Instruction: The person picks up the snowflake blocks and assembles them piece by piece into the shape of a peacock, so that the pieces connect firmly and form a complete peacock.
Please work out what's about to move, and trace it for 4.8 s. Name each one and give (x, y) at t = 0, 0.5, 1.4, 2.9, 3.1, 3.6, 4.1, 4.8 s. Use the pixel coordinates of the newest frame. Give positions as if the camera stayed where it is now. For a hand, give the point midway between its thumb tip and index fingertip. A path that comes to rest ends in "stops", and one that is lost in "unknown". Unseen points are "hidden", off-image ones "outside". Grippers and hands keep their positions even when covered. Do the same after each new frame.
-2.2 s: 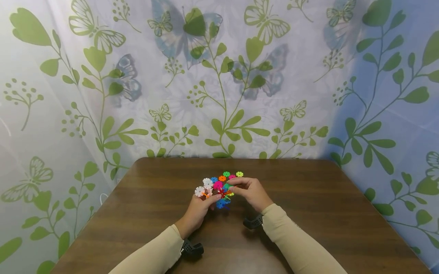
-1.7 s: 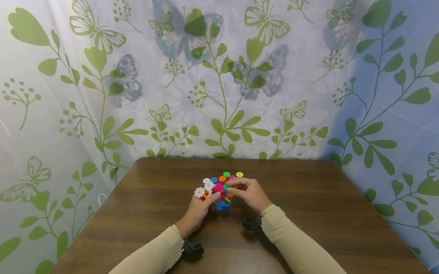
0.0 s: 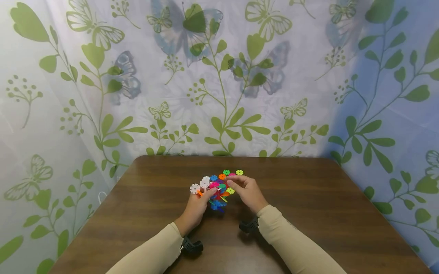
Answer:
teal green snowflake block: (222, 187) (221, 185) (221, 186) (225, 195) (225, 195) (226, 197) (226, 198) (225, 190)
orange snowflake block: (235, 187) (235, 187) (241, 192) (226, 188) (226, 188) (225, 191) (225, 189) (223, 183)
right hand: (230, 182) (241, 183) (241, 197) (229, 189) (229, 188) (228, 192) (227, 189) (245, 176)

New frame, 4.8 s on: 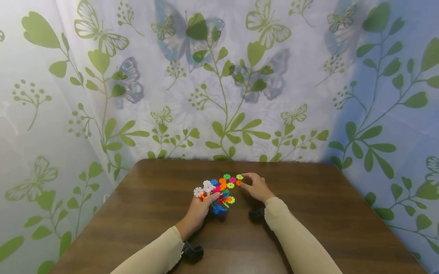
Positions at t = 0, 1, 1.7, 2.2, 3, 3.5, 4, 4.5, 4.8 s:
yellow snowflake block: (239, 177) (252, 185) (235, 180) (225, 190) (226, 194) (225, 195) (222, 189) (217, 182) (217, 182)
orange snowflake block: (239, 183) (239, 183) (239, 183) (239, 183) (239, 183) (239, 183) (239, 183) (239, 183) (245, 191)
left hand: (221, 192) (221, 194) (219, 190) (218, 189) (222, 195) (220, 195) (219, 190) (212, 186) (211, 185)
right hand: (245, 180) (251, 187) (238, 180) (229, 190) (227, 195) (226, 197) (228, 184) (242, 188) (243, 194)

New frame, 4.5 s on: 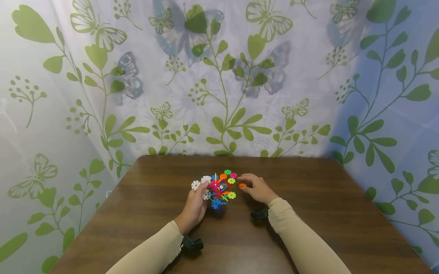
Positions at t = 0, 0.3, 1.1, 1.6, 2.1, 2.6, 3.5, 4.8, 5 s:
orange snowflake block: (242, 186) (244, 188) (249, 189) (242, 181) (228, 180) (223, 185) (220, 184) (222, 186) (223, 186)
right hand: (242, 184) (244, 190) (248, 193) (242, 181) (232, 181) (225, 186) (222, 185) (236, 203) (235, 204)

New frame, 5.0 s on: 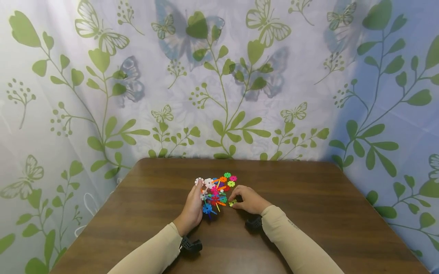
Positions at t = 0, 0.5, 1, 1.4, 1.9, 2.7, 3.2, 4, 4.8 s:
multicolored snowflake block assembly: (212, 195) (212, 196) (213, 197) (215, 198) (218, 203) (220, 204) (220, 202) (214, 194) (215, 195)
yellow snowflake block: (233, 202) (235, 196) (233, 191) (230, 181) (224, 188) (226, 190) (223, 186) (211, 177) (213, 177)
left hand: (205, 180) (208, 180) (210, 181) (215, 184) (219, 190) (224, 192) (222, 189) (208, 185) (208, 182)
right hand: (234, 205) (235, 198) (234, 192) (231, 182) (226, 187) (227, 190) (224, 187) (239, 181) (239, 188)

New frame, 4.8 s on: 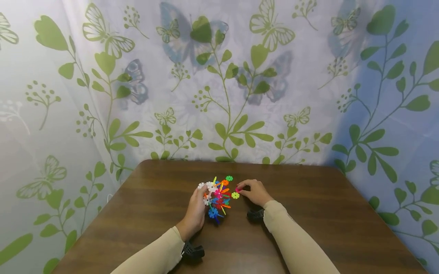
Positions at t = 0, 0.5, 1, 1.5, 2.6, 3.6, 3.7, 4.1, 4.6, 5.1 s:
multicolored snowflake block assembly: (216, 198) (215, 199) (217, 203) (219, 205) (221, 207) (220, 204) (218, 202) (215, 194) (213, 194) (218, 203)
pink snowflake block: (238, 189) (243, 185) (231, 180) (225, 186) (222, 188) (222, 184) (217, 184) (209, 178) (210, 176) hidden
yellow snowflake block: (235, 196) (235, 196) (235, 196) (235, 196) (235, 196) (235, 196) (235, 196) (236, 195) (238, 198) (232, 179)
left hand: (210, 185) (214, 186) (216, 189) (223, 193) (225, 193) (223, 190) (219, 188) (210, 182) (204, 180) (215, 184)
right hand: (241, 191) (242, 188) (234, 179) (229, 186) (225, 188) (227, 182) (230, 178) (238, 196) (238, 200) (234, 181)

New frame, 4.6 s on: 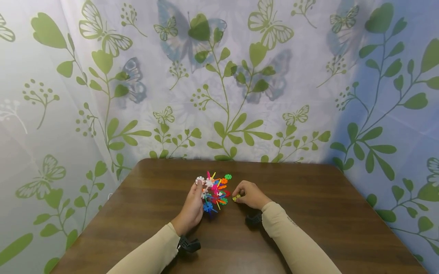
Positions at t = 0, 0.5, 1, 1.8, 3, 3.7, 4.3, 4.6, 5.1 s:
multicolored snowflake block assembly: (212, 193) (217, 202) (220, 202) (212, 195) (221, 201) (223, 202) (224, 202) (222, 197) (235, 198)
yellow snowflake block: (237, 198) (230, 179) (222, 184) (208, 177) hidden hidden hidden hidden hidden
red snowflake block: hidden hidden hidden hidden (230, 175) (224, 186) (220, 181) (212, 176) hidden
left hand: (203, 179) (214, 183) (221, 188) (206, 184) (221, 188) (224, 194) (222, 188) (216, 184) (231, 188)
right hand: (237, 199) (232, 180) (224, 185) (230, 182) (233, 176) (227, 188) (228, 175) (233, 180) (248, 189)

